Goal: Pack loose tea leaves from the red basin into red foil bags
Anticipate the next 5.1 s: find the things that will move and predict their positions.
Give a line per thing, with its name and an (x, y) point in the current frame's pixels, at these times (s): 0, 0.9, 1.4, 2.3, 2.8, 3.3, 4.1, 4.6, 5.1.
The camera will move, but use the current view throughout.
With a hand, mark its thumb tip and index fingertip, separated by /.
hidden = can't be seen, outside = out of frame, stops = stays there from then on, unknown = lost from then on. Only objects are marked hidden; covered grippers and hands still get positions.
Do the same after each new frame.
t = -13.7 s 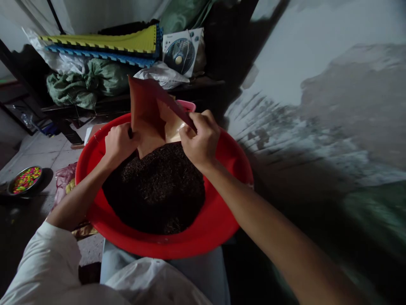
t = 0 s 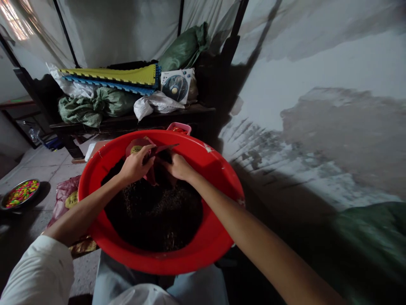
red foil bag with gold label: (147, 158) (158, 157) (155, 158) (157, 153) (156, 155) (157, 150) (159, 159) (161, 158) (164, 163)
left hand: (152, 158)/(155, 146) (144, 147)/(146, 138) (139, 140)/(140, 135) (140, 144)/(140, 138) (160, 169)/(150, 168) (140, 147)/(137, 153) (139, 147)/(136, 153) (145, 151)/(140, 156) (147, 161)/(147, 161)

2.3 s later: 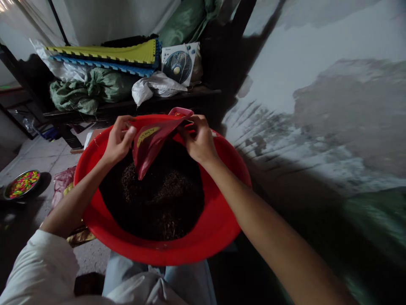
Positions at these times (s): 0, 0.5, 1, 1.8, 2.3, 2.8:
red foil bag with gold label: (155, 140) (154, 142) (156, 136) (157, 146) (160, 146) (163, 151)
left hand: (135, 129)/(135, 124) (159, 157)/(149, 157) (137, 134)/(134, 141) (135, 133)/(133, 140) (142, 138)/(138, 144) (145, 149)/(145, 150)
right hand: (177, 128)/(179, 121) (171, 134)/(174, 128) unknown

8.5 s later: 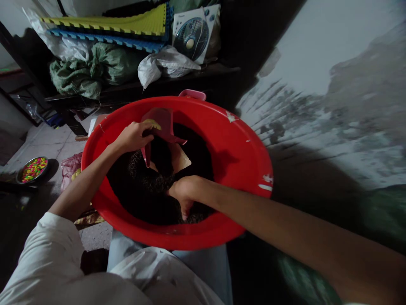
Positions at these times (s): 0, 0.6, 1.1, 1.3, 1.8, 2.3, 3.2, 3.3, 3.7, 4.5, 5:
red foil bag with gold label: (163, 137) (163, 136) (164, 136) (164, 135) (164, 136) (163, 135) (164, 127) (166, 127) (167, 128) (183, 113) (168, 106)
left hand: (149, 138)/(151, 137) (149, 138)/(149, 138) (150, 137)/(150, 138) (150, 138)/(149, 138) (151, 139)/(150, 137) (151, 139)/(150, 139) (172, 169)/(170, 167) (166, 174)/(169, 172) (156, 164)/(158, 163) (158, 130)/(163, 128) (138, 105)/(139, 97)

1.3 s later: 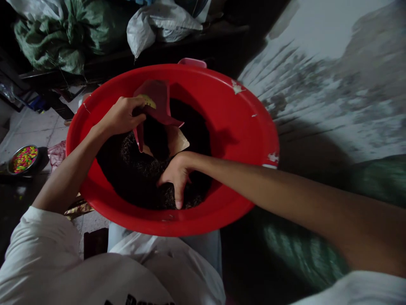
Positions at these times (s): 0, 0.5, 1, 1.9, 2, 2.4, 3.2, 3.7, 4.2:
red foil bag with gold label: (157, 114) (157, 115) (155, 114) (156, 104) (158, 104) (160, 105) (178, 84) (160, 75) hidden
left hand: (141, 118)/(139, 118) (142, 119)/(140, 117) (142, 120)/(141, 119) (166, 153)/(164, 151) (160, 158)/(164, 156) (148, 148)/(151, 146) (148, 107)/(155, 104) (119, 72)/(121, 61) unknown
right hand: (184, 212)/(157, 191) (183, 210)/(153, 192) (171, 200)/(152, 187) (152, 113)/(155, 113) (153, 111)/(155, 109) (157, 111)/(158, 106) (211, 50)/(206, 51) (206, 65)/(203, 63) (167, 117)/(169, 92)

